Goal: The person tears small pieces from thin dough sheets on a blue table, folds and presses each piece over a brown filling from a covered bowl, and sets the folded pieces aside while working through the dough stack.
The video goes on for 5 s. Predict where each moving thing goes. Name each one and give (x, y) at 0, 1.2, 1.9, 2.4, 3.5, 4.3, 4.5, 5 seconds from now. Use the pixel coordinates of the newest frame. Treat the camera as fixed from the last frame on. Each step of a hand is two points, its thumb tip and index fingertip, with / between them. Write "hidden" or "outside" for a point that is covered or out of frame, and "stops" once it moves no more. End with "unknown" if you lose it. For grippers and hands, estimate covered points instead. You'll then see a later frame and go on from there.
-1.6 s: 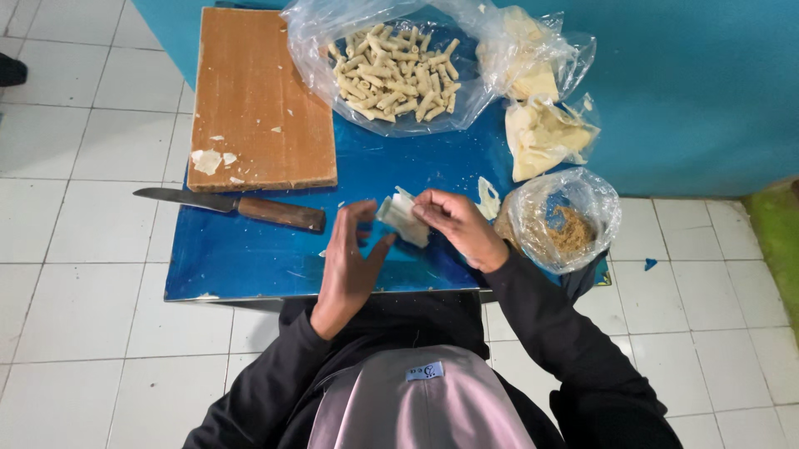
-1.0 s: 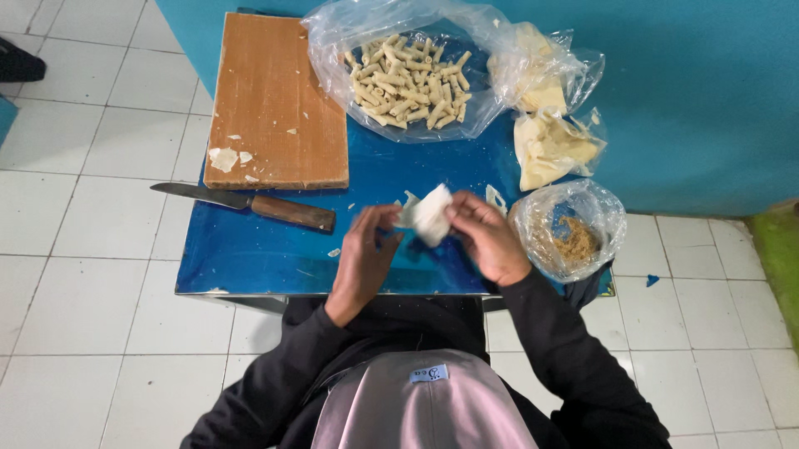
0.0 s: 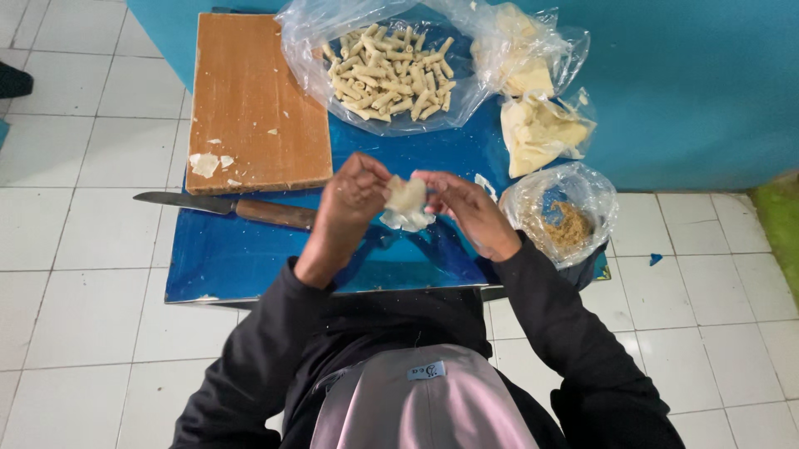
left hand: (388, 194)/(384, 177) (414, 250)/(418, 217) (413, 252)/(413, 220) (414, 254)/(411, 220) (416, 249)/(416, 220) (391, 221)/(381, 212) (389, 223)/(383, 215) (390, 216)/(388, 212)
right hand: (440, 187)/(421, 179) (565, 143)/(536, 127) (507, 173)/(465, 159) (440, 206)/(406, 186) (556, 232)/(549, 229) (439, 239)/(413, 220) (452, 253)/(438, 241) (451, 211)/(444, 202)

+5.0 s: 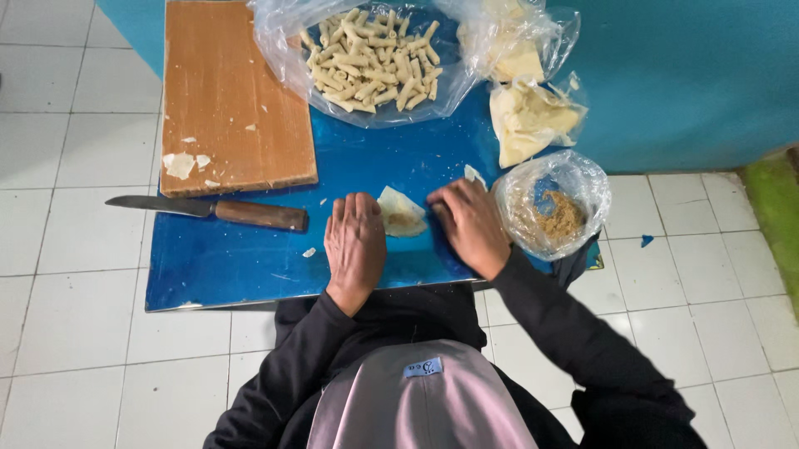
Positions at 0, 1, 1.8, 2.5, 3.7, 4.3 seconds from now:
thin dough wrapper: (401, 212) (397, 212) (397, 205) (396, 198) (395, 196) (392, 188)
left hand: (376, 216)/(373, 212) (385, 220)/(378, 193) (395, 220)/(396, 215) (398, 219)/(392, 213) (393, 208)/(390, 199) (386, 191)/(385, 187)
right hand: (438, 209)/(430, 199) (419, 212)/(426, 209) (411, 209)/(413, 207) (402, 211)/(406, 207) (405, 205)/(404, 193) (422, 208)/(394, 185)

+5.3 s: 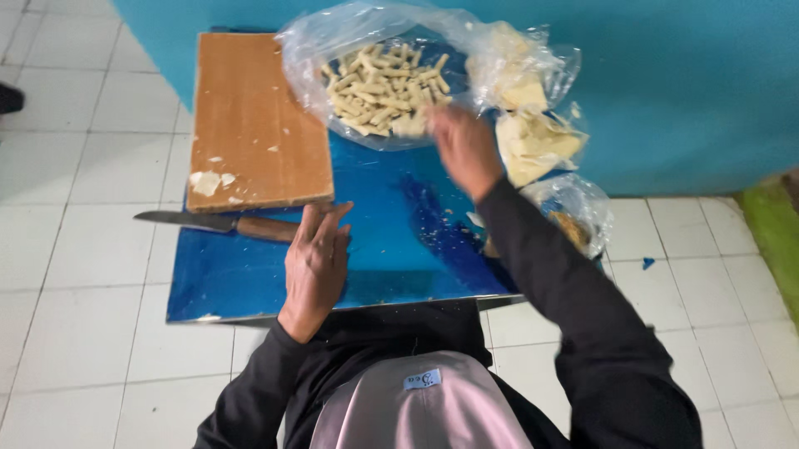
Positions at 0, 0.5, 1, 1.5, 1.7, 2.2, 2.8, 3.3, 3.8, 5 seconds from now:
stack of triangular dough sheets: hidden hidden (534, 84) (539, 94) (459, 167) (404, 210) (391, 228) (393, 217) (389, 217) (366, 200)
small stack of dough sheets: hidden hidden hidden hidden hidden hidden (431, 205) (456, 199) (456, 199) (444, 203)
left hand: (343, 230)/(347, 205) (393, 216)/(400, 200) (414, 208)/(420, 194) (457, 200)/(456, 185) (453, 198)/(454, 179) (405, 228)/(405, 200) (385, 236)/(391, 209) (391, 233)/(395, 200) (406, 228)/(403, 203) (356, 203)/(368, 177)
right hand: (433, 127)/(424, 113) (551, 69)/(545, 71) (531, 66)/(537, 69) (553, 95)/(541, 87) (475, 174)/(470, 148) (415, 219)/(413, 201) (453, 197)/(443, 189) (414, 239)/(412, 215) (415, 230)/(409, 226) (452, 205)/(455, 176)

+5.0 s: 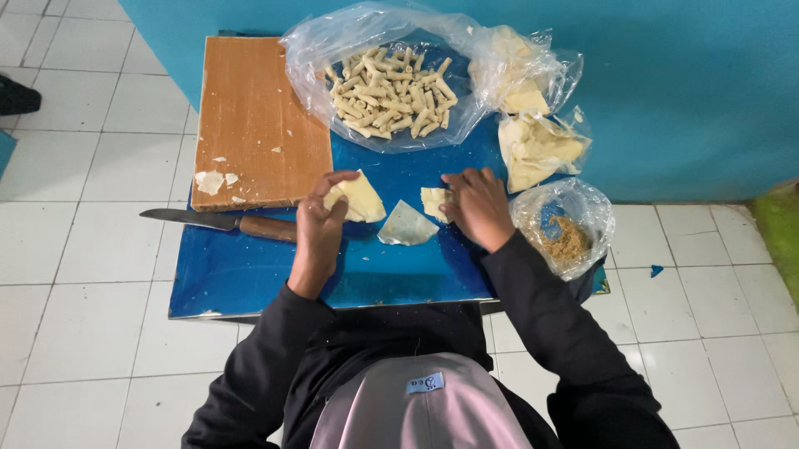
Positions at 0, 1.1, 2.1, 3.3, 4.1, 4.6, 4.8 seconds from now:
stack of triangular dough sheets: (357, 200) (306, 246) (334, 253) stops
small stack of dough sheets: (436, 203) (355, 263) hidden hidden hidden hidden hidden
left hand: (346, 202)/(358, 177) (299, 253)/(279, 225) (397, 231)/(386, 210) (392, 234)/(381, 220) (397, 230)/(398, 214) (401, 233)/(401, 215) (402, 234)/(403, 217)
right hand: (445, 206)/(448, 177) (359, 257)/(354, 232) (558, 148)/(541, 147) (439, 214)/(416, 191) (570, 226)/(554, 219) (549, 216)/(550, 216) (444, 223)/(443, 221)

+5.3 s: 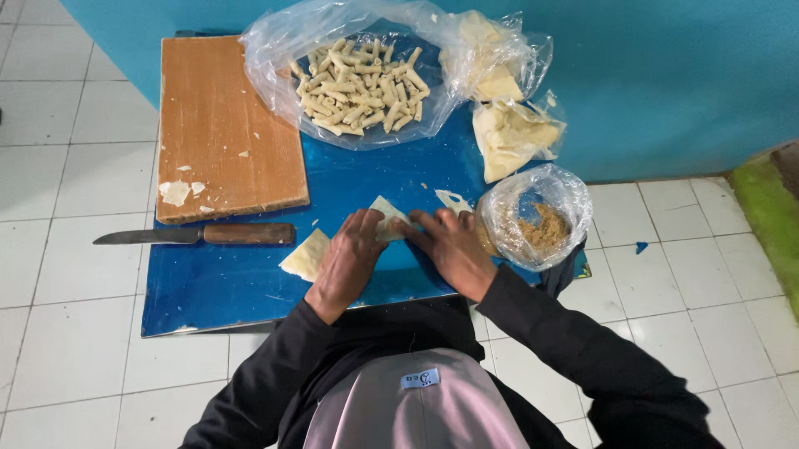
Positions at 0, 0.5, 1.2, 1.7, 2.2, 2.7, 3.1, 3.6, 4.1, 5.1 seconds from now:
thin triangular dough wrapper: (388, 220) (388, 220) (389, 215) (387, 213) (386, 212) (384, 209) (381, 202) (377, 198) (371, 207) (375, 232)
left hand: (385, 244)/(382, 221) (381, 233)/(383, 223) (383, 235)/(384, 228) (384, 229)/(384, 223) (382, 220)/(375, 214) (379, 222)/(377, 212) (371, 212)/(373, 203) (297, 264)/(280, 248) (342, 251)/(326, 214) (363, 227)/(359, 235)
right hand: (427, 244)/(400, 225) (447, 257)/(421, 240) (400, 222)/(401, 221) (393, 227)/(392, 221) (389, 224)/(394, 216) (394, 219)/(390, 210) (404, 221)/(387, 204) (387, 198)/(374, 183) (373, 213)/(372, 202) (385, 244)/(377, 235)

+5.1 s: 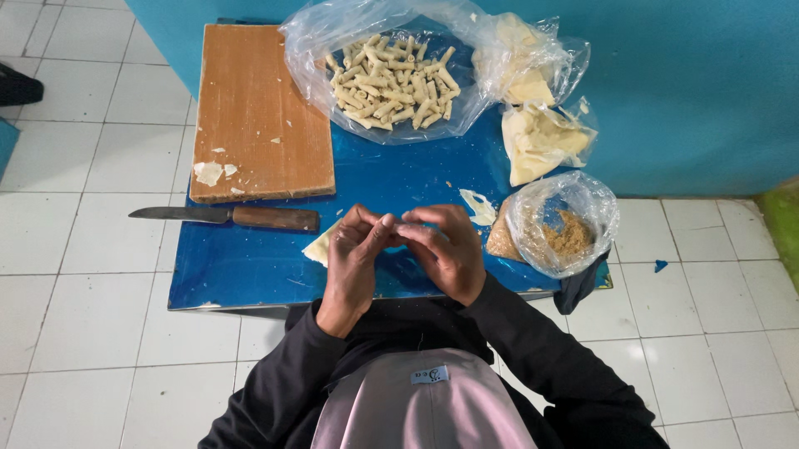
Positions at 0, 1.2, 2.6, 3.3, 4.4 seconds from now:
thin triangular dough wrapper: hidden (334, 238) (414, 209) stops
left hand: (387, 219)/(382, 227) (315, 259)/(311, 239) (399, 215)/(390, 204) (390, 217)/(385, 195) (395, 205)/(391, 185)
right hand: (407, 237)/(401, 227) (347, 244)/(349, 236) (563, 136)/(528, 131) (437, 213)/(409, 187) (457, 209)/(457, 208)

